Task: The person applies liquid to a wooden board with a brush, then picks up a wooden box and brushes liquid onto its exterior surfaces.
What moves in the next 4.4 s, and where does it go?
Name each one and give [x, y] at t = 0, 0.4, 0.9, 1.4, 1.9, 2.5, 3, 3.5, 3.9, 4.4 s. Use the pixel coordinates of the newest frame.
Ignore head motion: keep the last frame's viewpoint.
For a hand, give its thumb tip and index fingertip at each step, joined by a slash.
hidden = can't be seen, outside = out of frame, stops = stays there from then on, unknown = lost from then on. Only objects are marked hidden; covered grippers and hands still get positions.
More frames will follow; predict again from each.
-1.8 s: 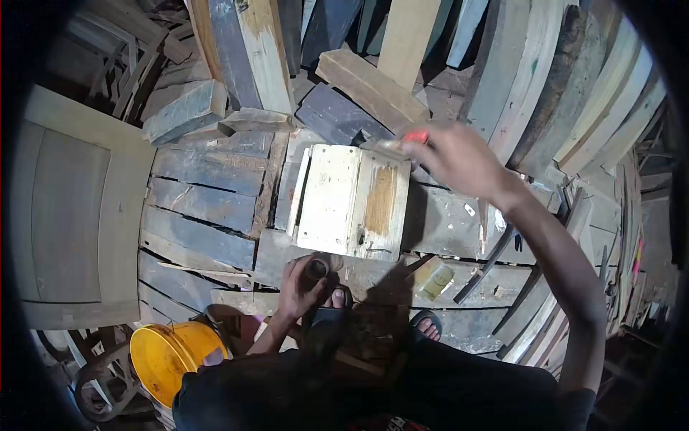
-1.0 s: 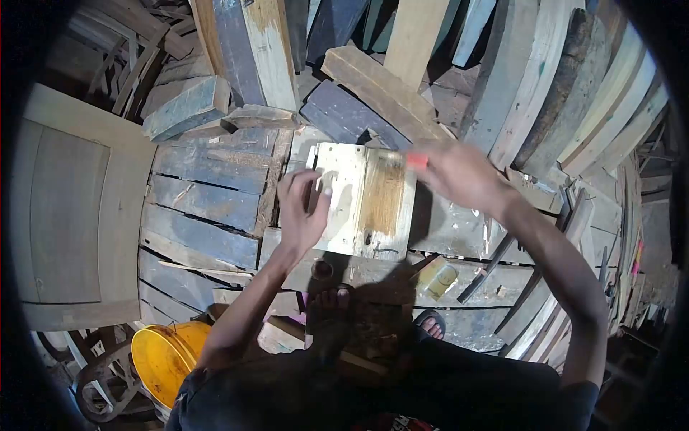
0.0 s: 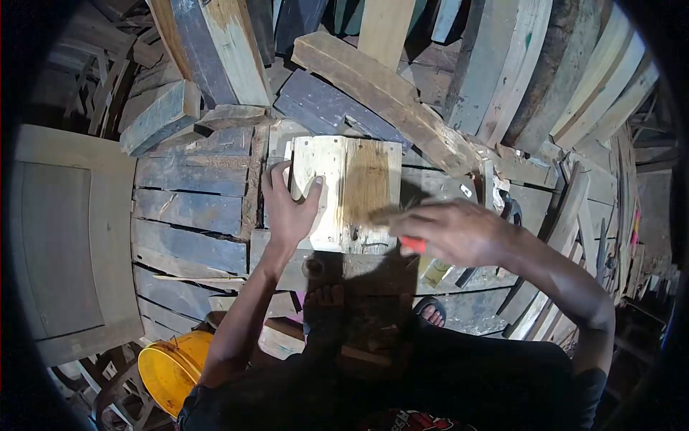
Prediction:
paintbrush with red handle tip: [396, 228] [408, 125] [392, 232] [403, 222] [410, 177] [376, 232] [366, 268] [388, 180] [367, 273] [406, 148]
right hand: [405, 243]/[391, 224] [414, 117]/[410, 120] [400, 241]/[392, 229] [407, 238]/[399, 220] [419, 163]/[412, 165] [382, 235]/[381, 230] [374, 281]/[360, 267] [398, 184]/[390, 174] [389, 293]/[365, 288] [413, 153]/[409, 147]

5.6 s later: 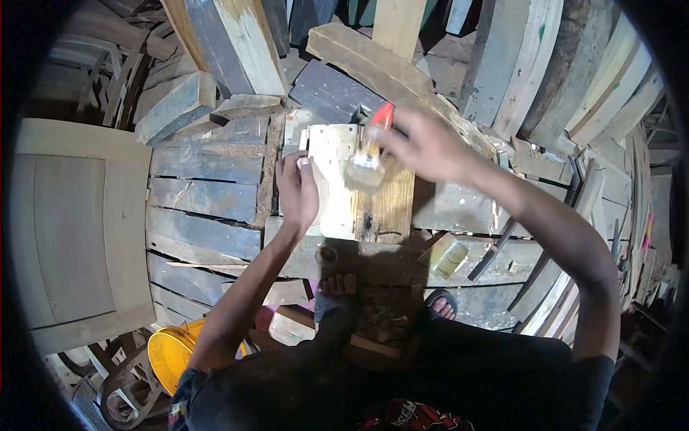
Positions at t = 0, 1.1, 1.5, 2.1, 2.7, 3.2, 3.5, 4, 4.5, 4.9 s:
paintbrush with red handle tip: [371, 149] [428, 104] [416, 156] [340, 211] [353, 212] [403, 106] [367, 231] [390, 122] [381, 147] [391, 136]
pale wooden box: [358, 183] [360, 183] [359, 182] [359, 177] [359, 178] [360, 183] [359, 181] [358, 184] [358, 185] [360, 198]
right hand: [372, 133]/[379, 133] [432, 99]/[426, 99] [415, 146]/[415, 138] [340, 222]/[337, 206] [368, 221]/[351, 214] [414, 104]/[410, 101] [374, 249]/[365, 240] [401, 126]/[394, 118] [390, 137]/[387, 129] [397, 157]/[392, 154]

